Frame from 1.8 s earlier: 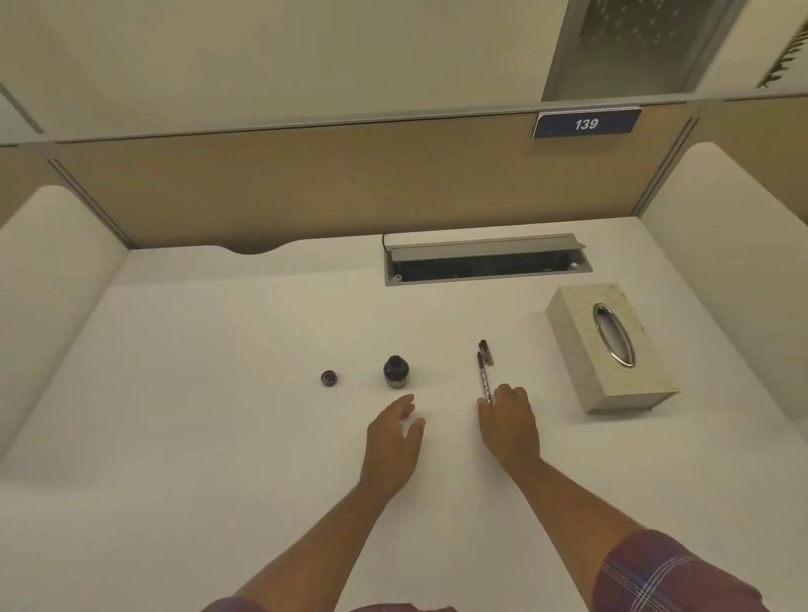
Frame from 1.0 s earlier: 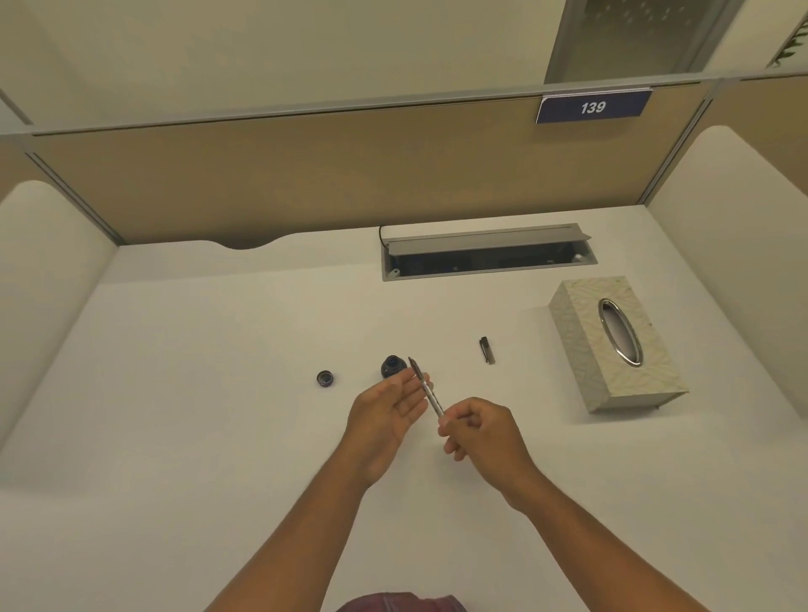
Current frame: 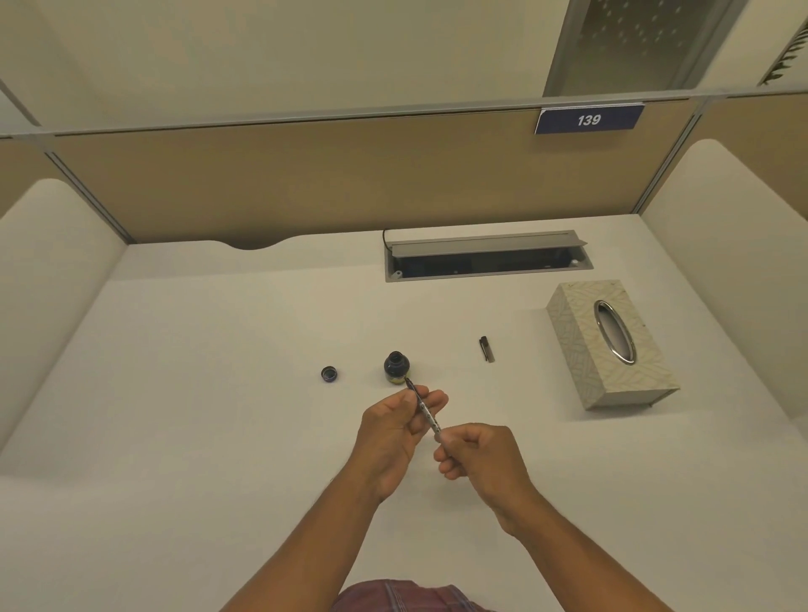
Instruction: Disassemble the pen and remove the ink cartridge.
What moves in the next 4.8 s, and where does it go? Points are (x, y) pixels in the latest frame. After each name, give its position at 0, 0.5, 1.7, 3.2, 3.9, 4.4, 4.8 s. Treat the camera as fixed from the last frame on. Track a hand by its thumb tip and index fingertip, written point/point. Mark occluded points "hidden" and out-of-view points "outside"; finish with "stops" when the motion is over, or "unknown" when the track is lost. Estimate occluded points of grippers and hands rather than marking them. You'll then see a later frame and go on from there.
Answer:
silver pen barrel: (434, 427) (440, 435) (442, 440) (443, 432) (442, 430) (443, 440) (462, 433)
left hand: (409, 396)/(428, 394) (415, 392)/(433, 394) (418, 391)/(435, 393) (419, 387)/(436, 389) (417, 384)/(435, 385) (407, 379)/(427, 377) (386, 376)/(403, 368)
right hand: (442, 435)/(435, 443) (444, 424)/(425, 448) (443, 420)/(423, 436) (442, 408)/(424, 424) (446, 407)/(426, 424) (430, 432)/(435, 429) (457, 436)/(461, 442)

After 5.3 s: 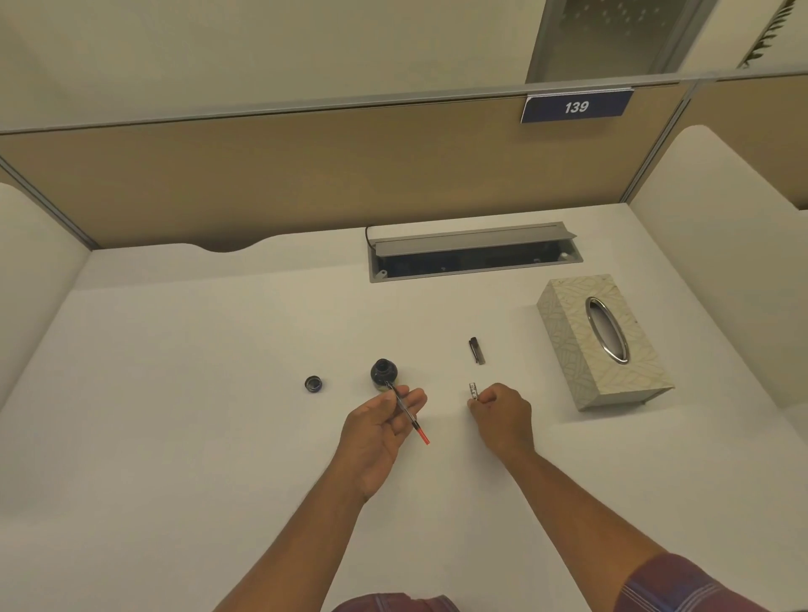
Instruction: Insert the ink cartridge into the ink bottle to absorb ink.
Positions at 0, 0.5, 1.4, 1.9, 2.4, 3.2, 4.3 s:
silver pen barrel: (475, 394) (475, 397) hidden hidden (452, 411) stops
red-ended ink cartridge with nib: (408, 411) (411, 411) (411, 386) (387, 341) (386, 350) stops
left hand: (392, 398)/(410, 393) (396, 397)/(414, 394) (390, 402)/(408, 399) (350, 351)/(363, 344) (376, 357)/(389, 357) stops
right hand: (476, 403)/(479, 409) (472, 401)/(482, 405) (438, 381)/(436, 382) (400, 324)/(400, 324) (388, 338)/(385, 335) (383, 334)/(385, 337) (375, 331)/(380, 336)

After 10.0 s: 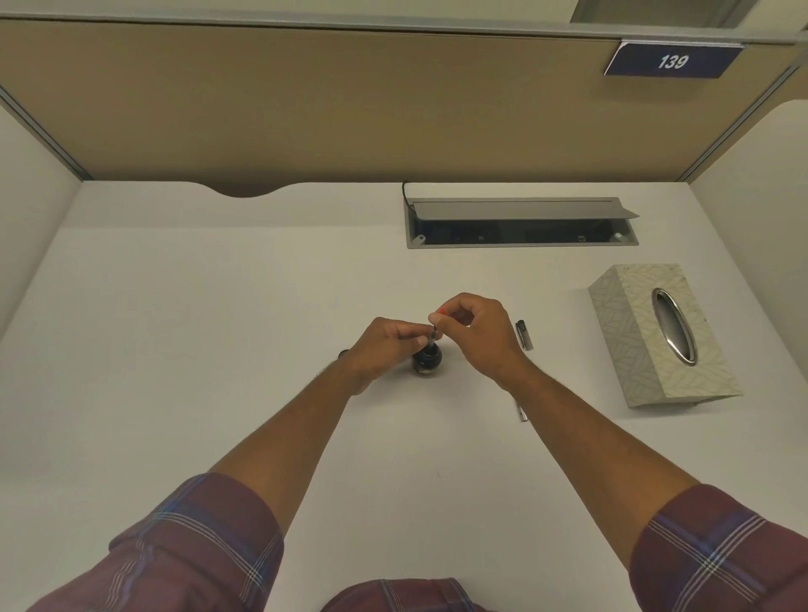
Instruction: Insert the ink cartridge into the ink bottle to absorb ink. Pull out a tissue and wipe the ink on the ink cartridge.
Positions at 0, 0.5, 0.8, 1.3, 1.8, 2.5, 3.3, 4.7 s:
red-ended ink cartridge with nib: (434, 333) (446, 339) (452, 353) (461, 376) (461, 387) (483, 383) (658, 385) (736, 366)
left hand: (422, 340)/(435, 331) (381, 329)/(390, 317) (395, 361)/(411, 367) (441, 367)/(457, 370) (446, 374)/(455, 375) (476, 383)/(488, 383) (610, 383)/(615, 379) (676, 319)/(671, 313)
right hand: (435, 317)/(438, 321) (454, 328)/(456, 332) (462, 356)/(464, 358) (473, 389)/(470, 384) (470, 400)/(468, 397) (500, 391)/(487, 399) (663, 404)/(650, 398) (740, 385)/(732, 376)

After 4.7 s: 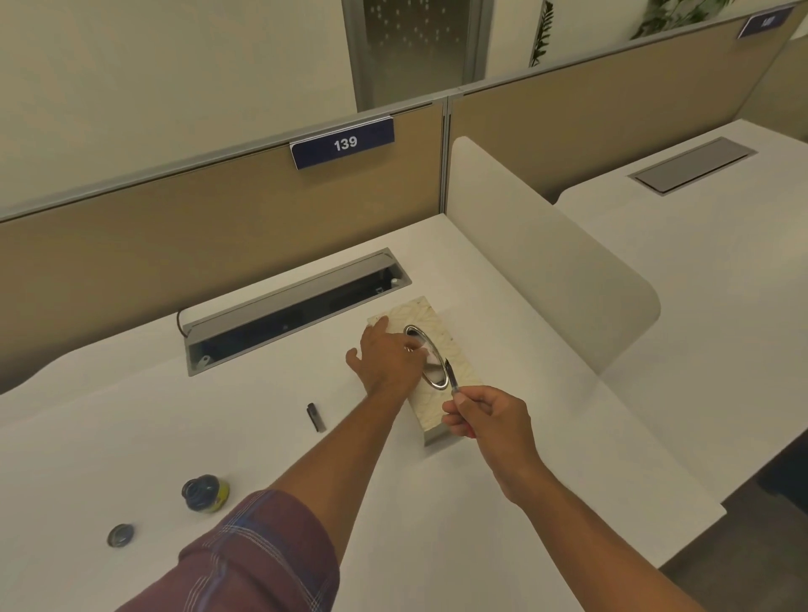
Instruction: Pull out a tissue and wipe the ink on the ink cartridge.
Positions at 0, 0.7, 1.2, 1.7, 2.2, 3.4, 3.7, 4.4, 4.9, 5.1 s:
red-ended ink cartridge with nib: (453, 384) (452, 386) (383, 405) (305, 462) (260, 524) (236, 510) (228, 522) (235, 527) (223, 525) (232, 521)
white tissue: (429, 357) (406, 331) (360, 381) (290, 430) (259, 477) (224, 494) (218, 499) (209, 487) (217, 487) (216, 487)
left hand: (423, 351)/(421, 346) (386, 338)/(387, 335) (347, 402)/(364, 388) (289, 457)/(309, 446) (243, 491)/(256, 492) (202, 520)/(220, 492) (206, 510)/(221, 501) (195, 495)/(207, 490) (200, 499)/(209, 499) (191, 505)/(211, 491)
right hand: (461, 400)/(453, 394) (458, 400)/(450, 396) (396, 420)/(384, 417) (320, 475)/(303, 492) (270, 525)/(258, 550) (262, 514)/(248, 535) (253, 521)/(239, 554) (257, 542)/(248, 557) (239, 538)/(232, 557) (246, 531)/(239, 555)

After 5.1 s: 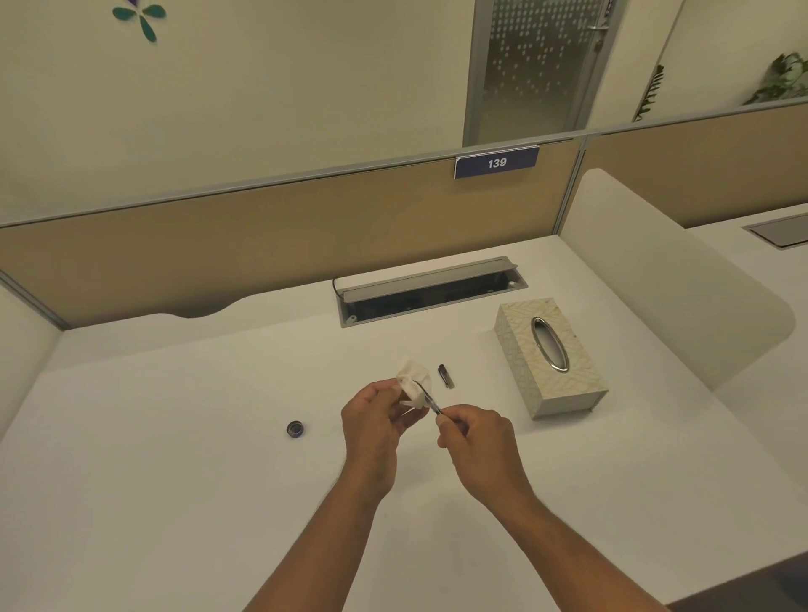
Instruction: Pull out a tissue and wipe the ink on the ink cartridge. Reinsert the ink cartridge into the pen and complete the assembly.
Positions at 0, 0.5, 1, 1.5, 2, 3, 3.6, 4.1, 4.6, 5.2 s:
silver pen barrel: (445, 429) (445, 429) (445, 429) (445, 429) (445, 429) (445, 429) (445, 429) (445, 429) (430, 410) (403, 423)
red-ended ink cartridge with nib: (433, 405) (432, 414) (436, 401) (437, 408) (441, 421) (429, 411) (424, 423) (404, 444) (393, 442) (385, 427)
white tissue: (413, 385) (415, 391) (406, 392) (420, 395) (424, 402) (423, 423) (419, 429) (399, 444) (387, 443) (377, 424)
left hand: (395, 393)/(408, 388) (408, 392)/(421, 386) (399, 392)/(400, 385) (405, 409)/(427, 395) (415, 402)/(431, 396) (415, 414)/(415, 409) (421, 419)/(436, 429) (395, 430)/(401, 430) (383, 428)/(386, 423) (371, 412)/(374, 406)
right hand: (444, 414)/(436, 431) (439, 419)/(434, 435) (451, 415)/(441, 427) (451, 420)/(450, 440) (448, 427)/(450, 454) (436, 433)/(441, 437) (430, 437)/(439, 450) (457, 435)/(455, 442) (445, 428)/(456, 431) (430, 461)/(437, 467)

